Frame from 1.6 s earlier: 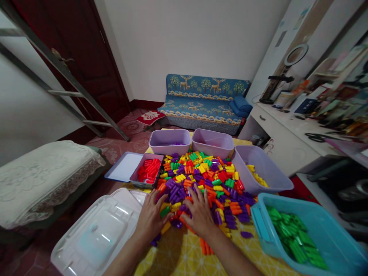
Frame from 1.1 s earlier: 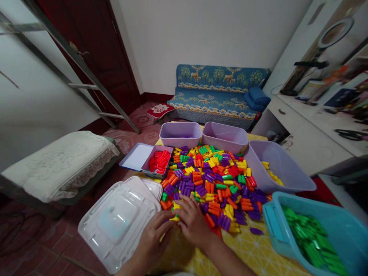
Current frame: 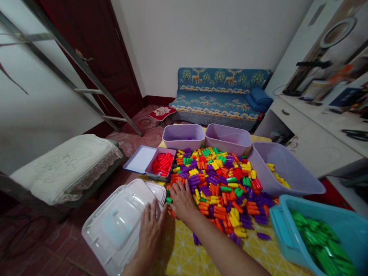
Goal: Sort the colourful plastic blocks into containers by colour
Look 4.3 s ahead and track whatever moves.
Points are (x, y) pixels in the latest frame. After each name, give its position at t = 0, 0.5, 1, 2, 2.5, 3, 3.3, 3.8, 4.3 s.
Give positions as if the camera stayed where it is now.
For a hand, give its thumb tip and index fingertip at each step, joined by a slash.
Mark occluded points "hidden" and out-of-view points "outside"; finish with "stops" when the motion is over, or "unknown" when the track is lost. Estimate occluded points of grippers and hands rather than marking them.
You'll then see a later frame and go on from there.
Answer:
large white plastic lid: (121, 224) (114, 223) (116, 220) (130, 219) stops
left hand: (154, 221)/(166, 205) (140, 218)/(152, 189) (144, 220)/(158, 193) (179, 248)/(190, 218) (201, 218)/(195, 192) (204, 193)/(206, 176) (206, 204)/(208, 189) stops
right hand: (168, 203)/(169, 189) (165, 205)/(160, 196) (161, 209)/(158, 200) (228, 246)/(236, 226) (216, 216)/(221, 202) (225, 191)/(232, 179) (220, 206)/(224, 194) stops

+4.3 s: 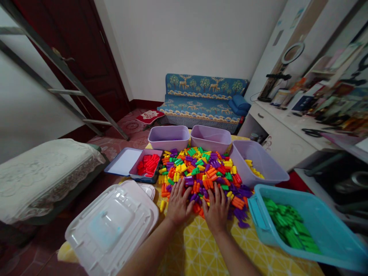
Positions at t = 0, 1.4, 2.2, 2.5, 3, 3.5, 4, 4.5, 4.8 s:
green plastic block: hidden hidden hidden (195, 177) (193, 186) (204, 183) (276, 190) hidden hidden
left hand: (192, 200)/(192, 188) (193, 199)/(194, 184) (192, 195)/(193, 178) (192, 195)/(194, 179) (191, 191)/(190, 179) (188, 190)/(190, 183) stops
right hand: (205, 199)/(208, 189) (206, 198)/(209, 190) (198, 178)/(198, 171) (198, 177)/(195, 175) (197, 184)/(195, 182) (207, 180)/(207, 180) (267, 189)/(268, 187) (234, 186)/(234, 183) (219, 186)/(223, 178)

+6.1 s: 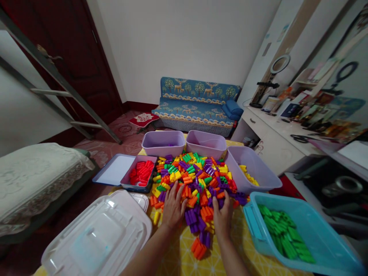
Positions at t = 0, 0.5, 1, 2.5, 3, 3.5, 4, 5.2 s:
right hand: (216, 197)/(224, 190) (198, 196)/(199, 184) (217, 206)/(221, 196) (199, 194)/(204, 183) (223, 199)/(223, 194) (184, 189)/(183, 176) (187, 190)/(185, 180) (210, 195)/(206, 183)

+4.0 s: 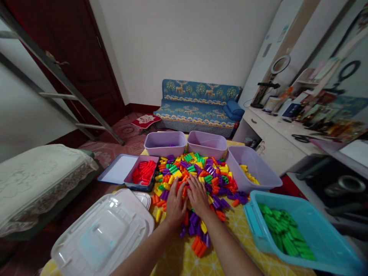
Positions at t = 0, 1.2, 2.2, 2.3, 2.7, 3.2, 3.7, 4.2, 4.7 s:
purple plastic block: hidden hidden (201, 188) (201, 189) (200, 189) (200, 189) (192, 179) (189, 182) (182, 183)
right hand: (188, 189)/(186, 179) (211, 194)/(207, 182) (201, 188)/(201, 188) (201, 189)/(201, 188) (201, 189)/(201, 189) (200, 190)/(201, 189) (191, 180)/(192, 177) (190, 180)/(190, 178) (199, 188)/(199, 179)

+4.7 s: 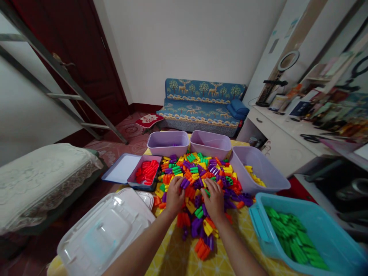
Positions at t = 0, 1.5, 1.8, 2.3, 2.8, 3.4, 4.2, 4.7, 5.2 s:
yellow plastic block: hidden (179, 177) (179, 177) (179, 179) (191, 178) (198, 190) (237, 172) hidden hidden
left hand: (182, 188)/(187, 178) (182, 194)/(186, 183) (183, 197)/(187, 186) (180, 187)/(181, 176) (190, 179)/(188, 177) (190, 188)/(192, 180) (185, 192)/(186, 183) stops
right hand: (202, 188)/(202, 180) (200, 194)/(201, 180) (201, 194)/(201, 180) (201, 194)/(201, 180) (202, 194)/(202, 180) (202, 193)/(202, 186) (240, 175)/(241, 175) (252, 173)/(250, 171) (221, 182)/(228, 177)

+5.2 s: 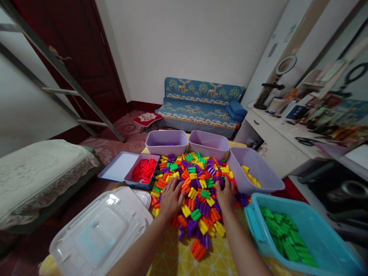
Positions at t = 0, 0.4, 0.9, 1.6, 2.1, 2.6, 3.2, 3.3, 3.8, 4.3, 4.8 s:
handful of purple blocks: hidden hidden hidden (230, 194) (211, 181) hidden hidden hidden hidden hidden hidden
right hand: (218, 181)/(225, 177) (191, 180)/(194, 171) (228, 190)/(235, 187) (227, 193)/(233, 188) (206, 181)/(212, 175) (212, 210)/(221, 197) (208, 180)/(214, 173) (197, 176)/(201, 168) (199, 179)/(200, 168) (215, 198)/(222, 188) (210, 193)/(213, 183)

